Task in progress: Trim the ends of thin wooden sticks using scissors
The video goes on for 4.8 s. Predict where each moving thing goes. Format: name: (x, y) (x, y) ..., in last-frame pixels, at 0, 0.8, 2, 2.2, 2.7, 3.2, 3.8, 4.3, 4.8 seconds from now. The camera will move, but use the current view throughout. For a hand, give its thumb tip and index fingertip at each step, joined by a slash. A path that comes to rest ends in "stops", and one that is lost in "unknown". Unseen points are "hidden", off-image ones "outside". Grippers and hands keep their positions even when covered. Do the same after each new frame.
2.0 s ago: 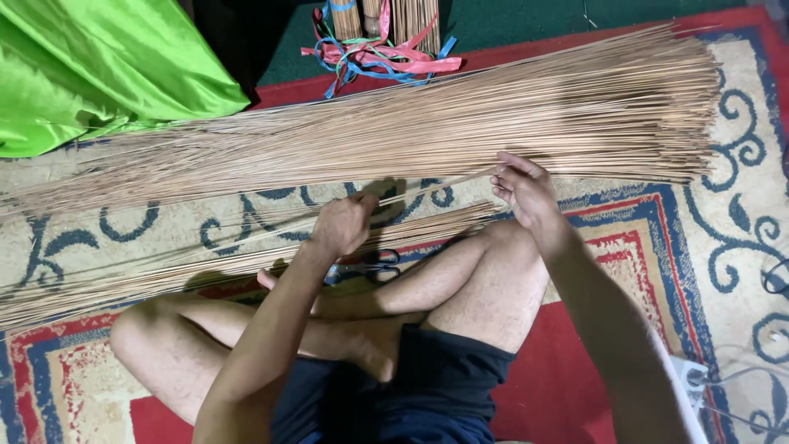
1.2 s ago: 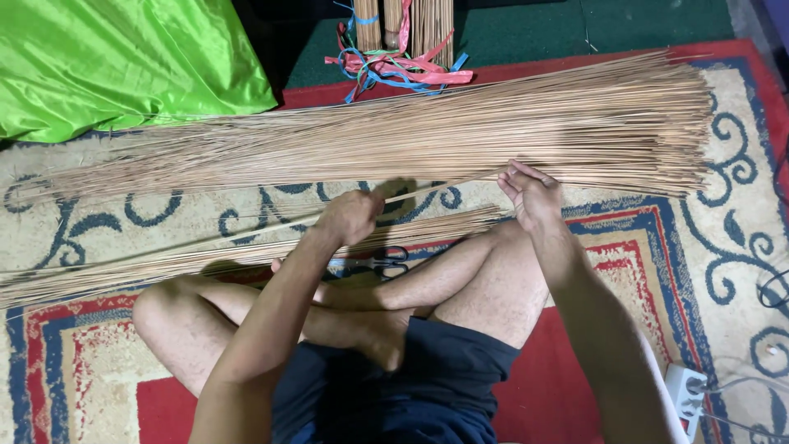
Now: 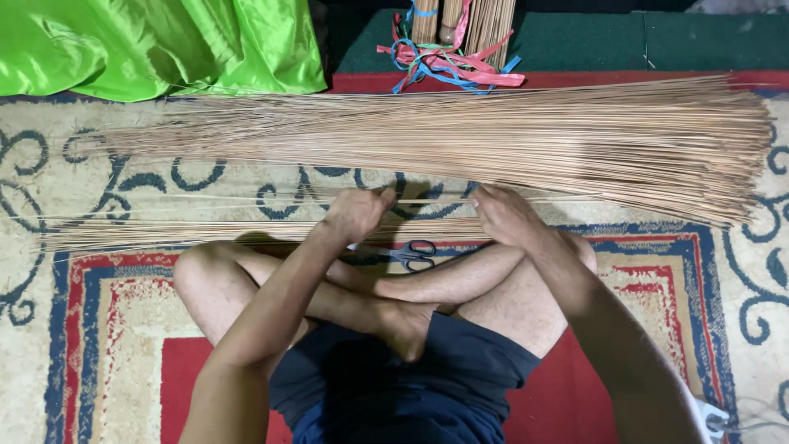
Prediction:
black-handled scissors: (406, 255) (406, 255) (406, 255) (406, 255) (406, 255) (406, 255) (411, 261) (436, 258) (431, 205)
thin wooden stick: (339, 200) (413, 215) (481, 220) (503, 225) (500, 225) (503, 230) (497, 234) (485, 226) (481, 239)
left hand: (375, 215)/(379, 210) (389, 225)/(395, 222) (377, 223)/(380, 224) (403, 224)/(406, 223) (344, 214)/(347, 209) (366, 198)/(367, 185) (362, 196)/(365, 184) (344, 185)/(349, 173) (350, 195)/(358, 184)
right hand: (478, 207)/(478, 207) (429, 225)/(426, 221) (458, 227)/(452, 227) (427, 226)/(423, 225) (430, 214)/(426, 221) (434, 217)/(425, 227) (419, 267)/(426, 255) (446, 263)/(446, 258) (449, 226)/(437, 216)

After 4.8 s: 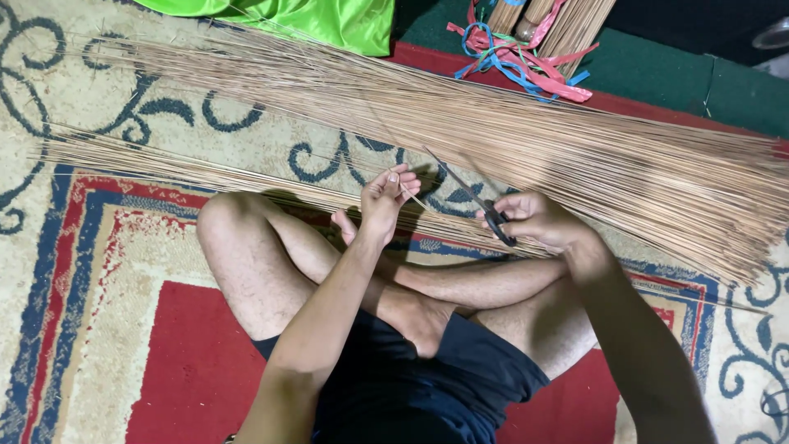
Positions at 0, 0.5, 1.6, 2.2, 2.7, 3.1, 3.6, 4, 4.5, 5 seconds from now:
black-handled scissors: (481, 206) (462, 176) (434, 175) (424, 174) (432, 183) (439, 179) (428, 192) (434, 243) (424, 246) (424, 246)
thin wooden stick: (518, 250) (508, 240) (504, 235) (509, 237) (523, 241) (527, 245) (518, 240) (517, 248) (507, 225) (481, 195)
left hand: (394, 174)/(404, 165) (394, 184)/(407, 178) (397, 185)/(410, 184) (399, 188)/(411, 185) (412, 196)/(424, 192) (421, 197)/(433, 193) (402, 205)/(413, 194) (383, 202)/(392, 192) (293, 150)/(302, 139) (414, 206)/(426, 184)
right hand: (498, 232)/(487, 219) (472, 191)/(494, 186) (443, 189)/(472, 185) (437, 182)/(458, 175) (446, 191)/(460, 180) (452, 192)/(462, 174) (451, 200)/(459, 184) (436, 244)/(439, 237) (485, 210)/(488, 225) (438, 200)/(435, 200)

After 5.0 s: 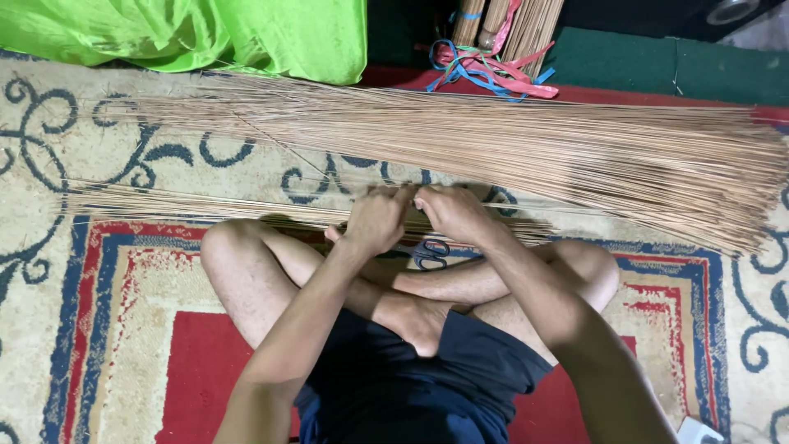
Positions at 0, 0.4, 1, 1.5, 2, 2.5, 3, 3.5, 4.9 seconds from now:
thin wooden stick: (462, 196) (419, 198) (367, 198) (331, 203) (323, 211) (317, 214) (316, 211) hidden hidden
left hand: (402, 214)/(411, 193) (335, 195)/(338, 200) (373, 206)/(377, 205) (380, 217)/(385, 213) (397, 228)/(401, 225) (390, 224)/(386, 217) (395, 217)/(392, 213) (297, 163)/(301, 165) (366, 114)/(362, 110)
right hand: (421, 205)/(419, 206) (485, 212)/(484, 212) (476, 218)/(477, 218) (485, 219)/(481, 219) (495, 241)/(494, 237) (500, 235)/(498, 237) (500, 233)/(498, 227) (498, 235)/(496, 233) (421, 137)/(424, 133)

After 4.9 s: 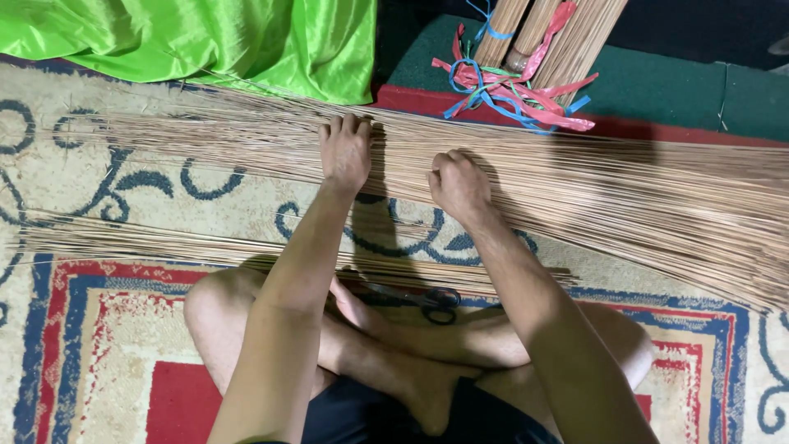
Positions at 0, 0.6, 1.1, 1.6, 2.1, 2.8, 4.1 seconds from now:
thin wooden stick: (432, 166) (416, 180) (399, 242) (380, 245) (349, 246) (316, 257) (324, 248)
left hand: (370, 141)/(364, 137) (383, 194)/(387, 192) (350, 243)/(346, 234) (347, 251)/(346, 249) (413, 265)/(417, 262) (437, 274)/(446, 268) (436, 267)/(441, 261)
right hand: (432, 178)/(436, 172) (453, 192)/(452, 182) (494, 256)/(493, 248) (492, 263)/(493, 256) (453, 265)/(454, 260) (567, 277)/(559, 275) (558, 288)/(551, 281)

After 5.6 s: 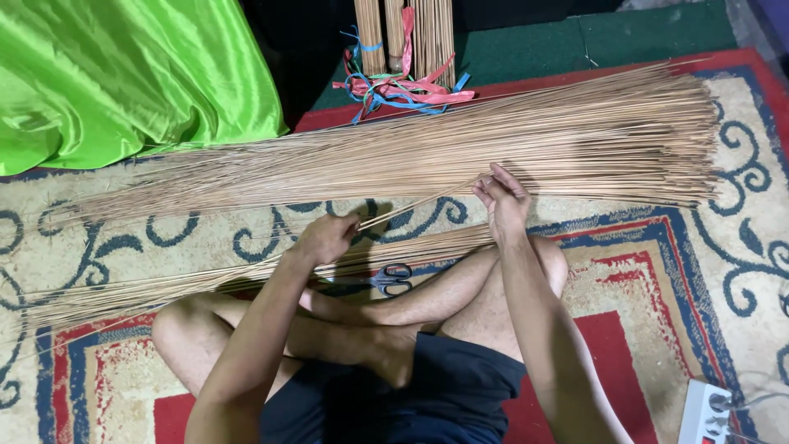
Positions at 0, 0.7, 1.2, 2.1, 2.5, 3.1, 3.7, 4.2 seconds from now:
thin wooden stick: (271, 257) (272, 246) (270, 251) (278, 243) (315, 245) (371, 234) (427, 232) (473, 233)
left hand: (354, 233)/(353, 235) (350, 235)/(353, 230) (352, 232)/(353, 231) (374, 239)/(377, 237) (344, 246)/(345, 244) (326, 255)/(325, 249) (316, 264)/(320, 257) (329, 262)/(333, 256)
right hand: (484, 178)/(493, 164) (486, 178)/(493, 169) (482, 179)/(491, 165) (414, 235)/(409, 234) (444, 229)/(444, 229) (448, 228)/(448, 228) (440, 236)/(442, 235) (425, 247)/(421, 243)

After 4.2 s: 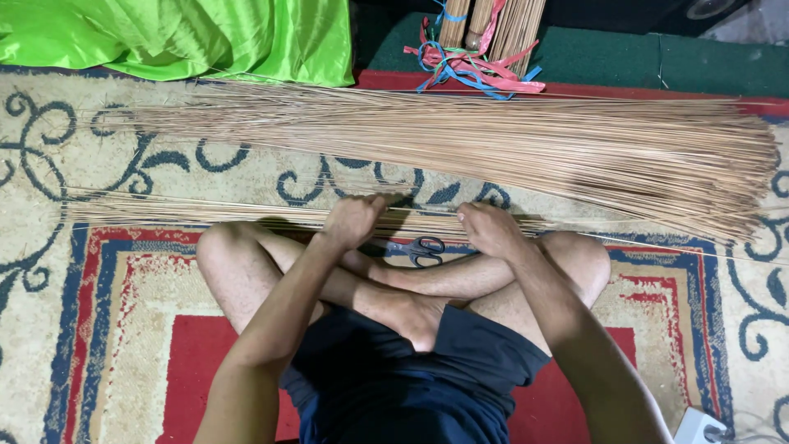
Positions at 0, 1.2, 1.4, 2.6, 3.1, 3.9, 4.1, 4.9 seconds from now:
black-handled scissors: (414, 250) (414, 250) (414, 250) (469, 212) (421, 185) (399, 181) stops
thin wooden stick: (518, 221) (519, 233) (521, 235) (517, 243) (510, 225) (504, 222) (504, 222) (512, 221)
left hand: (371, 219)/(375, 214) (387, 200)/(389, 186) (382, 199)/(387, 187) (382, 197)/(391, 187) (395, 202)/(405, 194) stops
right hand: (465, 225)/(460, 221) (428, 213)/(431, 220) (427, 212)/(426, 218) (490, 229)/(488, 217) (445, 193)/(462, 188) (425, 186)/(442, 182) (422, 188)/(440, 181) (414, 190)/(427, 174)

